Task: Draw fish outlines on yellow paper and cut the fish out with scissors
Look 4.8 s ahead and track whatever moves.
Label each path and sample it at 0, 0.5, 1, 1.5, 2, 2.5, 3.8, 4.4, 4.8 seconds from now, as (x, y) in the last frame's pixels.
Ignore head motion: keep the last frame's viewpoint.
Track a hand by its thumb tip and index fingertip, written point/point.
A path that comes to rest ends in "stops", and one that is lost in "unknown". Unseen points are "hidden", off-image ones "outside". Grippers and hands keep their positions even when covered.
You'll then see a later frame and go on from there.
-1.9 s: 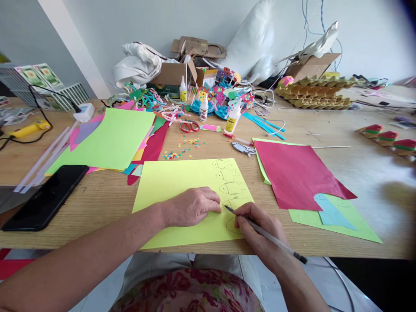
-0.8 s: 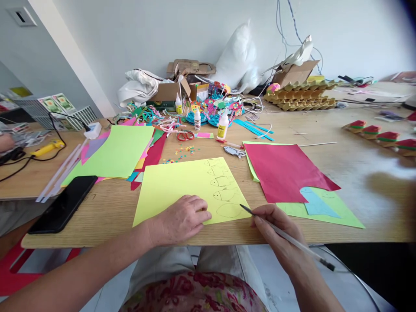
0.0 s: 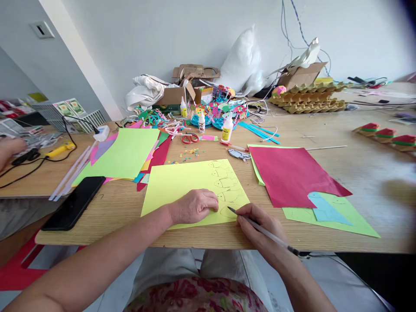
gray pen with black ends: (263, 231) (261, 229) (267, 233) (273, 234) (264, 229) (269, 233) (268, 225) stops
right hand: (239, 216)/(236, 218) (239, 216)/(235, 218) (244, 220)/(241, 224) (248, 223)/(246, 227) (240, 216)/(236, 217) (245, 220)/(242, 223) (241, 212)/(240, 215) stops

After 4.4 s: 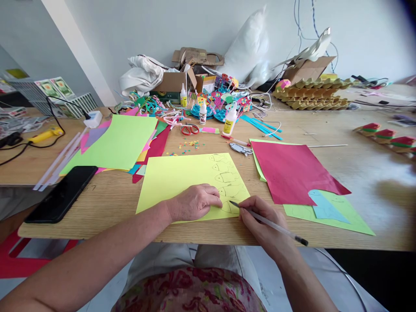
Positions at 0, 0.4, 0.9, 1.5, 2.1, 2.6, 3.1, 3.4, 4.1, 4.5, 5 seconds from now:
right hand: (242, 208)/(241, 211) (244, 207)/(241, 209) (241, 208)/(239, 211) (246, 213)/(244, 215) (248, 214)/(247, 218) (242, 209)/(240, 213) (249, 217)/(247, 220) (249, 218)/(249, 221) (242, 212)/(241, 215) (241, 215)/(239, 219) (241, 215)/(240, 219)

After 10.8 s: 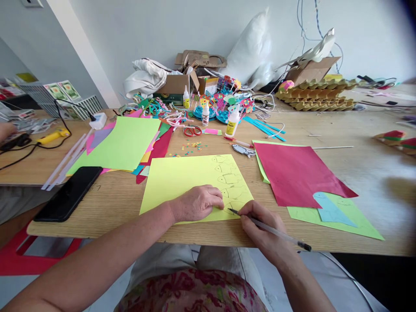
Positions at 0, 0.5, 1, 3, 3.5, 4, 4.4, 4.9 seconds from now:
gray pen with black ends: (269, 228) (269, 228) (269, 228) hidden (259, 185) (240, 138) (243, 139) (244, 140)

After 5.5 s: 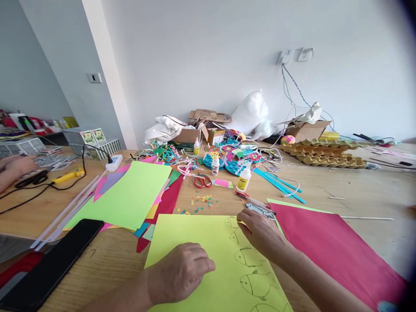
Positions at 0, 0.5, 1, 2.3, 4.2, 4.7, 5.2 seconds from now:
red-handled scissors: (199, 179) (199, 179) (199, 179) (201, 170) (257, 215) (231, 216) (236, 216)
left hand: (200, 268)/(212, 273) (188, 186)/(190, 189) (194, 176)/(194, 171) (203, 174)/(203, 171) (244, 241)/(253, 245) (283, 251)/(268, 246) (265, 266)/(258, 262)
right hand: (243, 221)/(240, 227) (239, 220)/(234, 226) (241, 220)/(236, 228) (240, 222)/(238, 230) (245, 219)/(239, 213) (221, 232)/(227, 253) unknown

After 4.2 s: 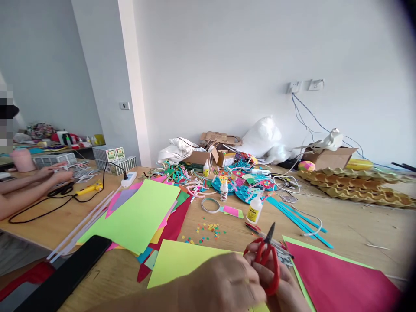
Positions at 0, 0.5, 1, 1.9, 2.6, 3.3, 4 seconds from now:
yellow paper with fish outlines: (200, 282) (200, 282) (200, 282) (211, 299) (210, 295) (210, 289) (213, 288)
red-handled scissors: (268, 257) (239, 252) (246, 253) (256, 255) (258, 252) (272, 254) (279, 261)
left hand: (250, 288)/(261, 295) (302, 311)/(283, 301) outside (216, 261)/(217, 252) (214, 259)/(217, 254) (210, 234)/(216, 229) (213, 224)/(209, 224)
right hand: (254, 260)/(248, 251) (227, 271)/(234, 300) unknown

